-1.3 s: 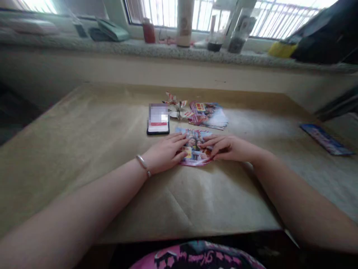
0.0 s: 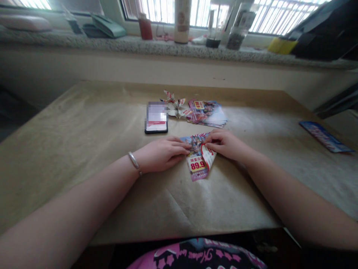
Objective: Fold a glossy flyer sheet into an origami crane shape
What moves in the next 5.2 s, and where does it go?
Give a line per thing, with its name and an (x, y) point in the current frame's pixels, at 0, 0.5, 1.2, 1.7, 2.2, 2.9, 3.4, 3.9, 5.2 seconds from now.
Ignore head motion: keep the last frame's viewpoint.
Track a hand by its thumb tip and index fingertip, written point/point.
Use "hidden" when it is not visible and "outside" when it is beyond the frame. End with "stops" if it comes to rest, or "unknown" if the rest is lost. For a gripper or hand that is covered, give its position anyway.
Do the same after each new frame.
glossy colorful flyer sheet: (199, 155) (198, 156) (205, 161) (204, 163) (204, 164) (204, 163) (204, 163) (204, 163) (203, 160)
right hand: (205, 144)/(203, 147) (198, 141)/(196, 143) (197, 144)/(194, 146) (195, 145)/(193, 146) (194, 146)/(192, 147) (195, 145)/(193, 146) (194, 145)/(194, 147) (195, 146)/(193, 147) (206, 154)/(202, 158)

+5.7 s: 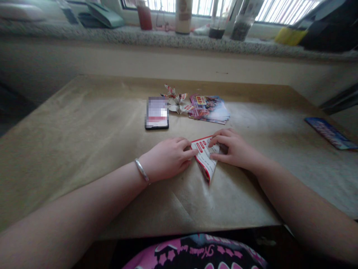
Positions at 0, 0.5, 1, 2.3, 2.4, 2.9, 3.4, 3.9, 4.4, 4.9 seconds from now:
right hand: (211, 156)/(210, 148) (211, 155)/(215, 144) (214, 147)/(219, 140) (218, 150)/(218, 140) (219, 149)/(218, 140) (221, 141)/(222, 138) (223, 138)/(225, 135) (223, 135)/(223, 131) (225, 132)/(224, 132) (227, 129)/(226, 131)

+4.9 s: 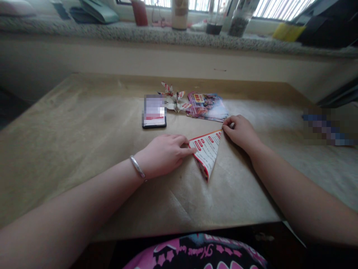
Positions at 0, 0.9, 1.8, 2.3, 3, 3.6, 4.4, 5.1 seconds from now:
glossy colorful flyer sheet: (207, 150) (198, 140) (194, 136) (194, 136) (195, 136) (194, 135) stops
left hand: (184, 156)/(197, 152) (182, 140)/(188, 134) (186, 147)/(193, 140) (181, 145)/(190, 141) (186, 148)/(195, 146) (186, 148)/(197, 146) (182, 145)/(195, 145) (182, 147)/(192, 146)
right hand: (225, 127)/(224, 128) (211, 144)/(207, 137) (205, 144)/(194, 138) (205, 144)/(194, 136) (203, 144)/(192, 131) (204, 145)/(196, 141) (205, 144)/(196, 146) (205, 144)/(195, 147)

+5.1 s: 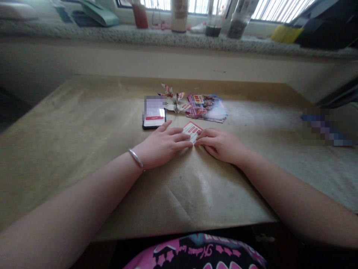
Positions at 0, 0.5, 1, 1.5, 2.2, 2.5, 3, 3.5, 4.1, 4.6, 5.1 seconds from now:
left hand: (182, 148)/(192, 147) (178, 147)/(188, 147) (170, 146)/(183, 147) (165, 144)/(175, 149) (159, 145)/(166, 151) (156, 144)/(165, 151) (155, 146)/(164, 151) (148, 145)/(153, 151) (176, 148)/(185, 146) (177, 149)/(188, 146) (180, 150)/(187, 146)

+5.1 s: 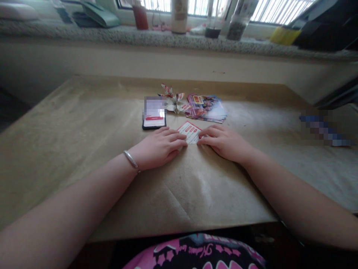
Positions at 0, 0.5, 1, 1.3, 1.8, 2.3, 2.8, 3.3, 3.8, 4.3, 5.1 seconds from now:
glossy colorful flyer sheet: (191, 134) (191, 134) (193, 134) (193, 135) (193, 135) (193, 135) (192, 137) (191, 144) (194, 147) (193, 143) (189, 142)
right hand: (205, 143)/(197, 144) (211, 142)/(200, 145) (219, 142)/(210, 144) (222, 141)/(213, 144) (227, 139)/(218, 145) (228, 137)/(222, 144) (207, 139)/(199, 134) (205, 141)/(202, 135) (199, 149)/(194, 141) (202, 144)/(197, 141) (201, 151)/(199, 151)

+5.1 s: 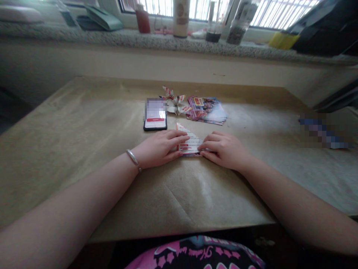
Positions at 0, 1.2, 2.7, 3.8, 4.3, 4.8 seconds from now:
glossy colorful flyer sheet: (190, 143) (200, 135) (195, 140) (195, 136) (193, 141) (197, 141)
left hand: (182, 152)/(190, 140) (182, 152)/(190, 149) (180, 146)/(181, 145) (174, 146)/(174, 148) (182, 157)/(189, 148) (180, 152)/(181, 151)
right hand: (201, 153)/(200, 152) (215, 136)/(212, 133) (205, 147)/(194, 144) (211, 147)/(207, 149) (208, 151)/(204, 155) (208, 143)/(207, 147)

